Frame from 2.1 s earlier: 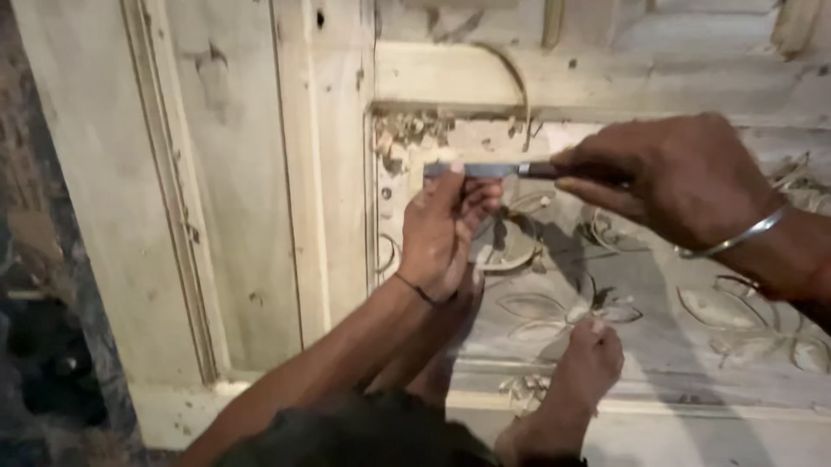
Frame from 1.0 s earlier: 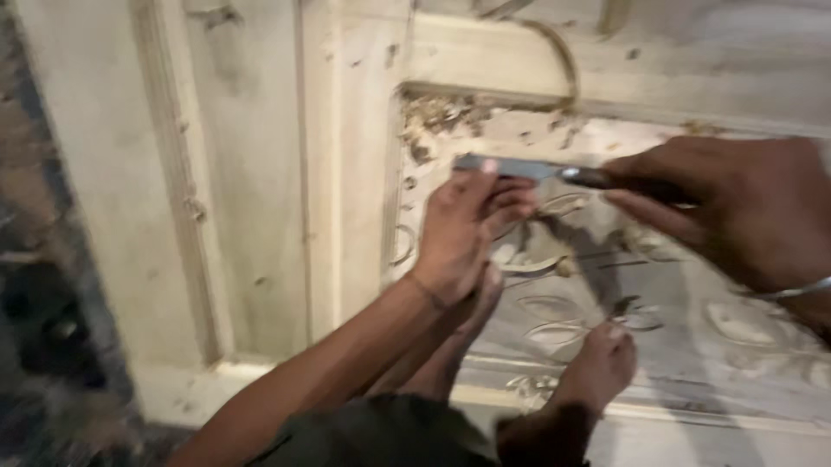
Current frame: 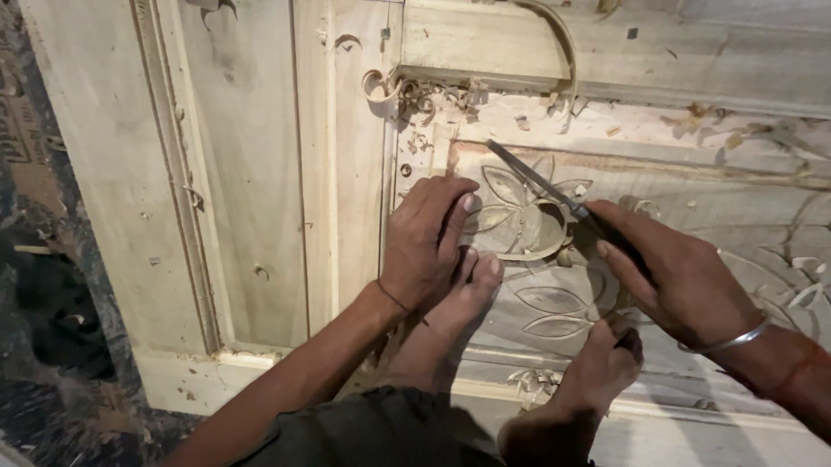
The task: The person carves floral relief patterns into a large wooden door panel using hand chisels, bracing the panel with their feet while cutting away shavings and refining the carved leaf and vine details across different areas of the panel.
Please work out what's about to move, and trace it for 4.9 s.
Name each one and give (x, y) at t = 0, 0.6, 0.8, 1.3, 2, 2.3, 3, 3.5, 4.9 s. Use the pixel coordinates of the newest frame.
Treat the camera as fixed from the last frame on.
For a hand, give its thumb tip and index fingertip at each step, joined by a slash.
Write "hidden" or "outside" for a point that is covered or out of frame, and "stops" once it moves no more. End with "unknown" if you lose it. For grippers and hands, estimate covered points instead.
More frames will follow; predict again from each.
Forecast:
wood-handled flat chisel: (580, 211) (564, 215) (578, 218) (570, 216) (576, 219) (572, 216) (570, 212) (535, 209) (628, 229)
left hand: (470, 197)/(475, 187) (466, 190)/(472, 180) (468, 190)/(472, 180) (470, 192)/(475, 182) (467, 192)/(473, 185) (467, 193)/(470, 185) (464, 193)/(468, 183) (461, 194)/(467, 186) (487, 211)/(491, 185)
right hand: (606, 256)/(596, 204) (593, 267)/(584, 211) (597, 267)/(589, 213) (594, 266)/(591, 212) (592, 259)/(588, 207) (586, 261)/(580, 209) (585, 259)/(579, 206) (563, 254)/(560, 204) (656, 268)/(656, 220)

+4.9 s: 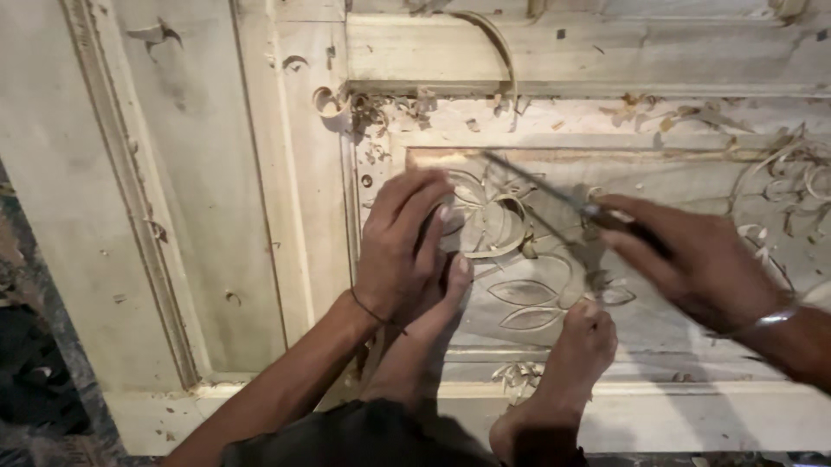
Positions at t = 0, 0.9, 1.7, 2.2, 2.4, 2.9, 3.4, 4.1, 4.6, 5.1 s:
wood-handled flat chisel: (588, 210) (598, 207) (597, 206) (604, 207) (587, 206) (582, 203) (595, 207) (573, 205) (564, 205) (551, 196)
left hand: (448, 209)/(449, 184) (450, 236)/(461, 217) (410, 213)/(401, 195) (407, 212)/(399, 194) (408, 213)/(397, 195) (408, 212)/(398, 191) (407, 214)/(396, 197) (403, 215)/(392, 192) stops
right hand: (618, 244)/(612, 199) (625, 245)/(619, 204) (621, 249)/(612, 208) (620, 243)/(609, 203) (617, 244)/(607, 206) (614, 237)/(605, 201) (608, 237)/(596, 201) (596, 233)/(585, 197) (587, 234)/(580, 201) (580, 230)/(573, 194)

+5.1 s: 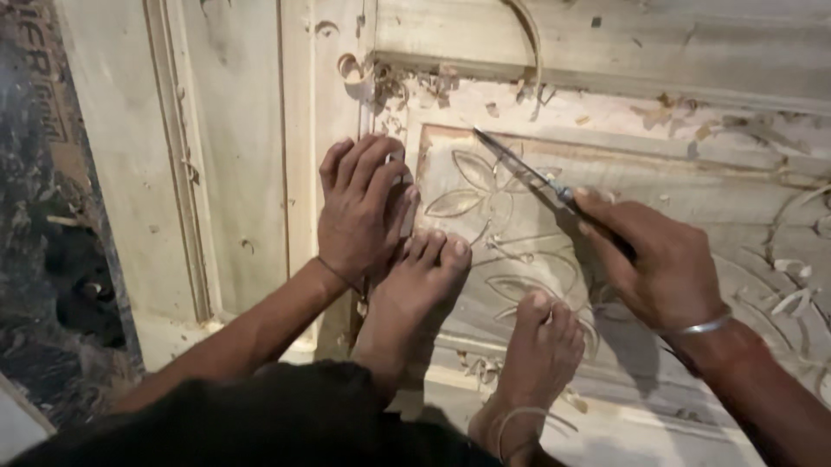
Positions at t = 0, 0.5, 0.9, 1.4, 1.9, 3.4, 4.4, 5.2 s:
wood-handled flat chisel: (565, 195) (574, 201) (588, 206) (593, 210) (593, 204) (472, 73) (420, 95) (524, 212)
left hand: (410, 191)/(403, 168) (409, 192)/(400, 170) (408, 193)/(400, 167) (405, 190)/(395, 168) (509, 231)/(517, 206) (480, 103)/(495, 92) (458, 117)/(479, 108) (466, 180)/(494, 175)
right hand: (591, 234)/(588, 196) (597, 237)/(591, 198) (597, 237)/(592, 198) (609, 245)/(618, 208) (614, 265)/(629, 217) (473, 103)/(491, 67) (438, 28)/(475, 29) (648, 206)/(608, 190)

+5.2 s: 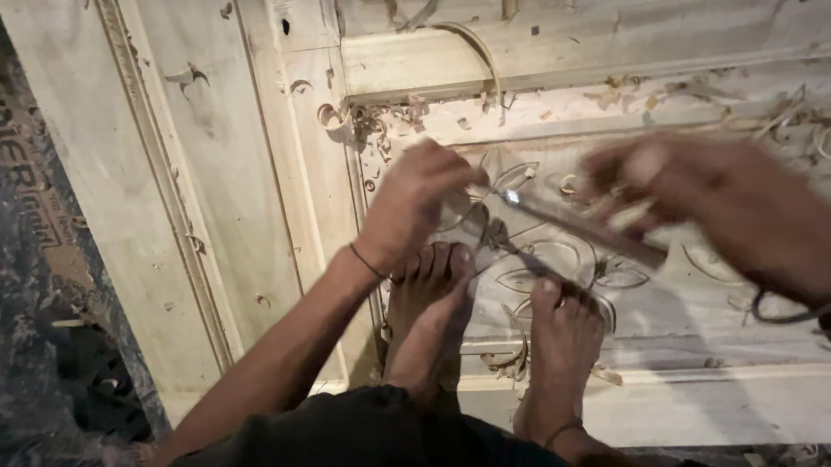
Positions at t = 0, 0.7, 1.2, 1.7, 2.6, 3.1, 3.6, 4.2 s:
wood-handled flat chisel: (522, 202) (575, 173) (351, 216) (342, 206) (357, 206) (360, 204) (349, 208) (351, 206)
left hand: (463, 186)/(487, 176) (493, 224)/(506, 204) (351, 223)/(351, 223) (341, 210)/(335, 219) (358, 213)/(348, 218) (357, 213)/(353, 215) (357, 216)/(353, 218) (364, 212)/(358, 217)
right hand: (628, 169)/(589, 166) (569, 223)/(556, 228) (533, 271)/(523, 260) (587, 219)/(573, 214) (590, 213)/(576, 212) stops

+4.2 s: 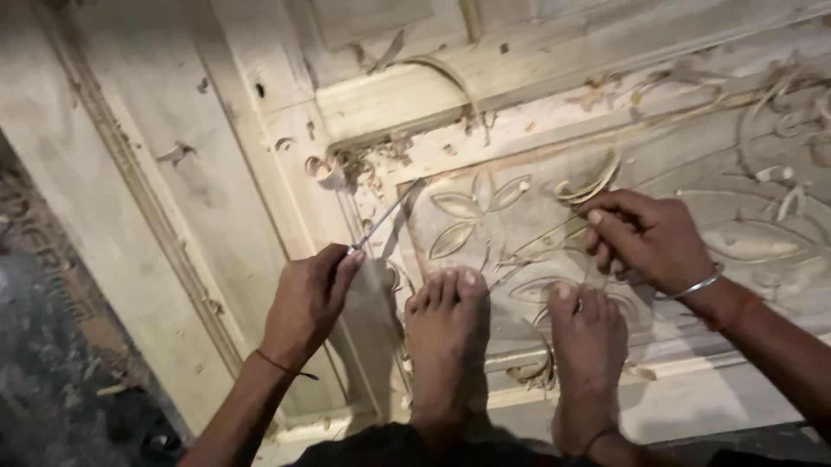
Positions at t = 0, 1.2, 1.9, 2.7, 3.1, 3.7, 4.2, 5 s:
wood-handled flat chisel: (355, 248) (360, 240) (358, 242) (356, 244) (366, 242) (372, 244) (365, 246) (360, 247)
left hand: (368, 252)/(363, 256) (339, 271)/(322, 258) (337, 270)/(325, 264) (339, 274)/(326, 270) (344, 273)/(332, 270) stops

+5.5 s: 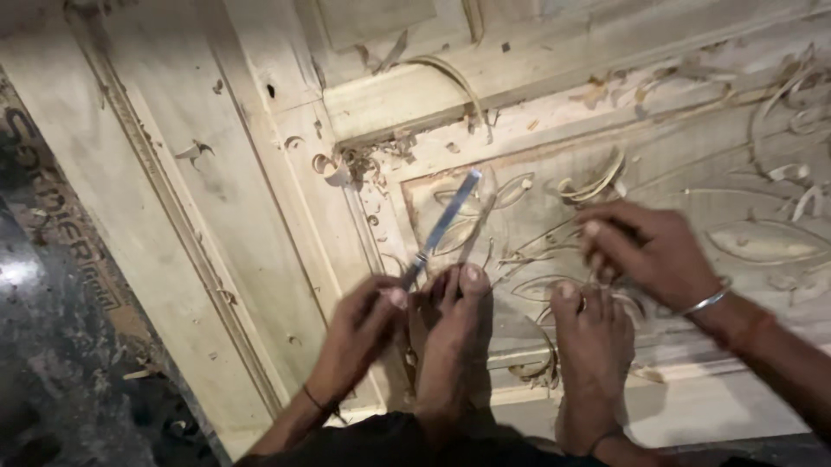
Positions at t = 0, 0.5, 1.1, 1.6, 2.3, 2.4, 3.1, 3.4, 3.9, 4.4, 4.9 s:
wood-handled flat chisel: (421, 259) (489, 268) (462, 263) (453, 262) (453, 257) (452, 257) (468, 239) (469, 228) (522, 212) (544, 245) (557, 235)
left hand: (398, 292)/(404, 295) (472, 276)/(479, 305) (454, 203)/(473, 205) (444, 202)/(467, 207) (445, 192)/(469, 200) (443, 188)/(467, 196) (453, 171)/(475, 179) (453, 165)/(476, 177) (446, 166)/(445, 138) (438, 170)/(441, 150) (523, 264)/(552, 216)
right hand: (590, 230)/(575, 217) (491, 286)/(476, 292) (465, 270)/(458, 293) (452, 269)/(445, 292) (449, 261)/(448, 290) (451, 261)/(443, 288) (457, 206)/(464, 200) (452, 188)/(457, 186) (506, 200)/(492, 203) (548, 254)/(526, 264) (567, 237)/(535, 236)

